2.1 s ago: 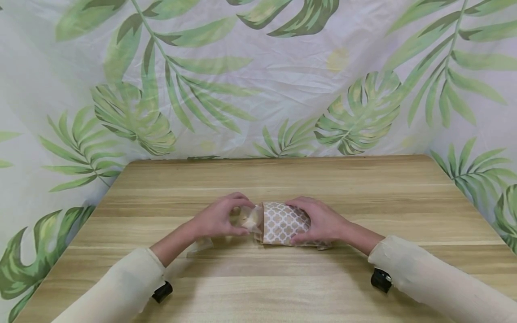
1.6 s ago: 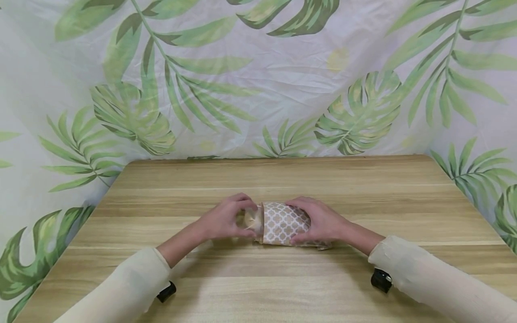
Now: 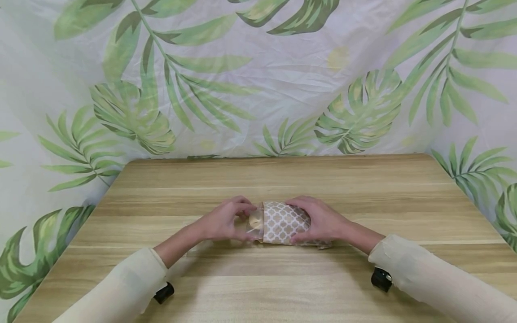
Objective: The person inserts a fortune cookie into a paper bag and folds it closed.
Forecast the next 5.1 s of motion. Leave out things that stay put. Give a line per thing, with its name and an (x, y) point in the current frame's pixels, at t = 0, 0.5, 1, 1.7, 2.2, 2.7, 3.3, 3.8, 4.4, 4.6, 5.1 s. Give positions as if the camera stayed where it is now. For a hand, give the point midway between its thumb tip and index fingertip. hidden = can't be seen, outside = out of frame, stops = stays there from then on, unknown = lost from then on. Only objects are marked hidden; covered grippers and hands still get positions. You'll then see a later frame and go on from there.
left hand: (246, 222) (246, 222) (250, 220) (253, 220) (246, 219) (249, 218) (253, 218) (253, 215) (233, 212) (228, 214) (214, 219)

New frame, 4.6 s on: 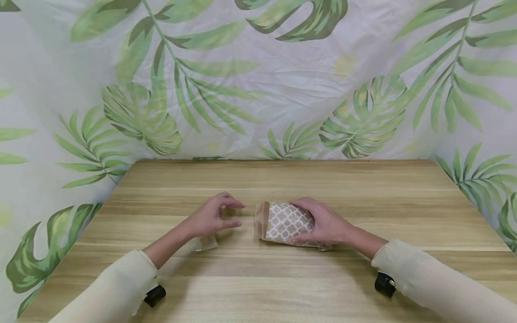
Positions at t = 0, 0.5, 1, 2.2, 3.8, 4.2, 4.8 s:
fortune cookie in clear wrapper: (205, 241) (205, 241) (205, 241) (206, 227) (220, 221) (228, 218) (234, 215)
left hand: (234, 215) (220, 220) (208, 226) (200, 228) (208, 219) (216, 217) (224, 215)

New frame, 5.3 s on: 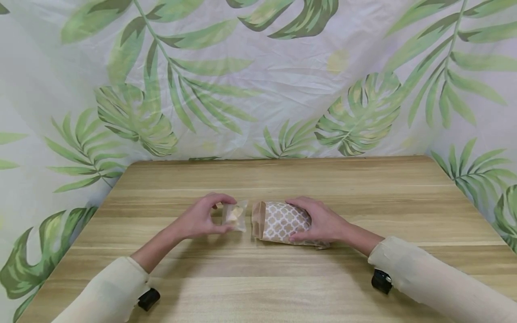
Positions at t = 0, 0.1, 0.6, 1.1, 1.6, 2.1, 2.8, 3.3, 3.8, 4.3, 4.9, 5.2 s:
fortune cookie in clear wrapper: (234, 215) (237, 215) (243, 215) (248, 216) (253, 217) (258, 219) stops
left hand: (225, 215) (227, 215) (233, 215) (239, 216) (243, 218) (253, 219) (255, 219) (249, 220) stops

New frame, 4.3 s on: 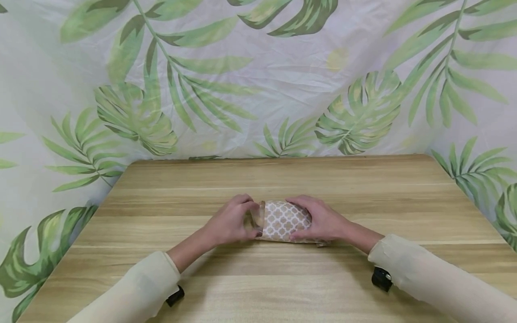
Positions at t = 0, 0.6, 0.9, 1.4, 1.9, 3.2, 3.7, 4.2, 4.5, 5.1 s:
left hand: (249, 220) (248, 221) (248, 218) (254, 215) (258, 213) (257, 225) (250, 218) (248, 222) (250, 223) (254, 224)

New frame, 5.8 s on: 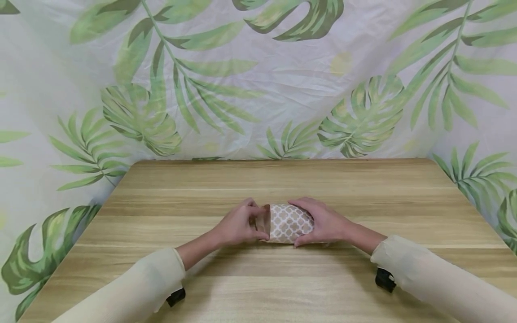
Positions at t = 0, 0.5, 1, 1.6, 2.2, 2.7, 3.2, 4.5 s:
patterned paper bag: (293, 223) (294, 224) (296, 229) (291, 228) (285, 228) (284, 226) (281, 217) (282, 207)
left hand: (259, 225) (248, 213) (244, 212) (252, 210) (260, 207) (263, 209) (261, 198) (262, 198)
right hand: (281, 221) (285, 215) (292, 210) (291, 210) (289, 207) (287, 205) (284, 197) (285, 196)

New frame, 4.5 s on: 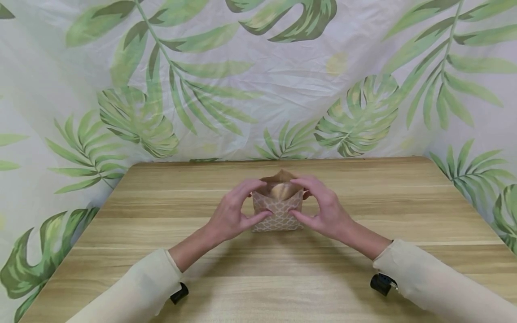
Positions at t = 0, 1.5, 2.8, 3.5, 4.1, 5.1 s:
patterned paper bag: (279, 206) (278, 207) (279, 209) (278, 210) (277, 211) (281, 221)
left hand: (259, 199) (260, 196) (264, 189) stops
right hand: (281, 196) (280, 192) (278, 184) (277, 184) (279, 190) (279, 189)

